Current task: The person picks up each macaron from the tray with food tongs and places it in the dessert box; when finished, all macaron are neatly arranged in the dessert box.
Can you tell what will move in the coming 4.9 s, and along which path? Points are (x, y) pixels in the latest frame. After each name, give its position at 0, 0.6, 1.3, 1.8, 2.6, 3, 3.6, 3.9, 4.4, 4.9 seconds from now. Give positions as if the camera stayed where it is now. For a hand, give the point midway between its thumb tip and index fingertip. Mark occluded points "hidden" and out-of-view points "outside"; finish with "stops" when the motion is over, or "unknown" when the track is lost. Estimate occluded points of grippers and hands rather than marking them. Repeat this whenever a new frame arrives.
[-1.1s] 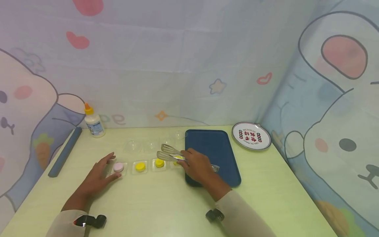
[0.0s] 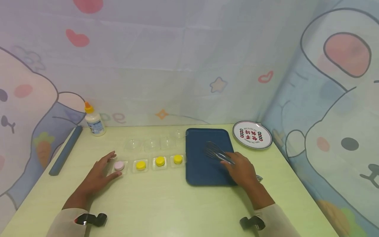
metal food tongs: (233, 163) (255, 163) (262, 165) stops
left hand: (122, 159) (122, 159) (122, 159) (122, 159) (122, 160) (121, 159) (126, 147) (140, 139) (160, 135) (173, 131)
right hand: (220, 155) (241, 154) (249, 154) (249, 156) (249, 155) (236, 148) (217, 140) (207, 137) (198, 132) (190, 131)

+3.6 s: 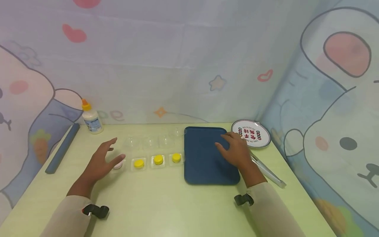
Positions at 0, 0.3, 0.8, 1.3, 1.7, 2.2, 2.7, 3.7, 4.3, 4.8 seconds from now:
clear plastic dome lid: (177, 134) (177, 134) (177, 134) (177, 134) (177, 134) (177, 134) (177, 131) (183, 121) (179, 132) (179, 137)
left hand: (124, 145) (138, 137) (158, 134) (171, 130) (172, 130) (173, 130) (177, 130) (176, 122) (173, 128) (172, 136)
right hand: (216, 139) (206, 135) (197, 131) (189, 130) (185, 131) (183, 132) (182, 131) (188, 120) (184, 128) (183, 134)

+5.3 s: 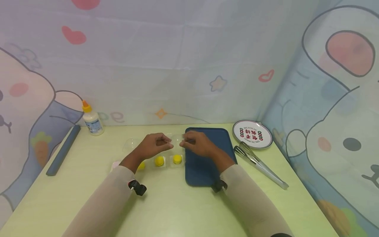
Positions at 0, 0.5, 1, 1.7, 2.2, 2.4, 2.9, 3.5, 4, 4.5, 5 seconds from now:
clear plastic dome lid: (177, 142) (176, 149) (177, 154) (177, 157) stops
left hand: (172, 143) (171, 148) (172, 153) (172, 155) (172, 156) (172, 156) (171, 157) (171, 155) (164, 145) (164, 139) (164, 138)
right hand: (181, 139) (180, 147) (180, 151) (180, 153) (180, 153) (180, 154) (180, 156) (180, 155) (179, 149) (175, 143) (174, 139)

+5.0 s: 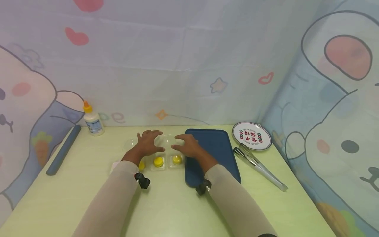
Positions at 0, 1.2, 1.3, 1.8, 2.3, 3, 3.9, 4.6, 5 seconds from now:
clear plastic dome lid: (168, 142) (167, 141) (167, 140) (169, 137) (168, 141) (163, 141) (158, 149) (157, 157) (158, 160)
left hand: (164, 139) (166, 138) (166, 137) (167, 135) (161, 133) (158, 138) (155, 147) (154, 155) (154, 157)
right hand: (173, 140) (172, 138) (173, 137) (177, 135) (175, 133) (168, 138) (165, 147) (162, 154) (163, 157)

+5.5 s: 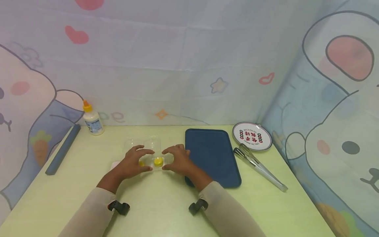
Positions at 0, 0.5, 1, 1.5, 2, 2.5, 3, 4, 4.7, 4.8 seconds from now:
left hand: (155, 158) (154, 159) (154, 158) (149, 147) (148, 141) (149, 141) (150, 141) (150, 137) (147, 136) (146, 137)
right hand: (163, 158) (163, 158) (163, 158) (163, 150) (161, 144) (160, 141) (162, 142) (162, 134) (159, 135) (158, 135)

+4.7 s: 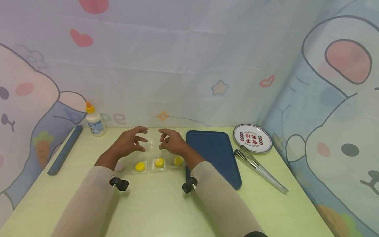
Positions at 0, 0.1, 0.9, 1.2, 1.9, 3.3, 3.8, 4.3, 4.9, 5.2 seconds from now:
clear plastic dome lid: (152, 142) (152, 142) (151, 144) (149, 145) (143, 152) (139, 164) stops
left hand: (148, 138) (148, 138) (144, 139) (144, 139) (139, 146) (137, 161) (138, 161) (137, 163) (139, 160) (139, 160)
right hand: (160, 136) (160, 136) (158, 140) (155, 140) (150, 149) (144, 160) stops

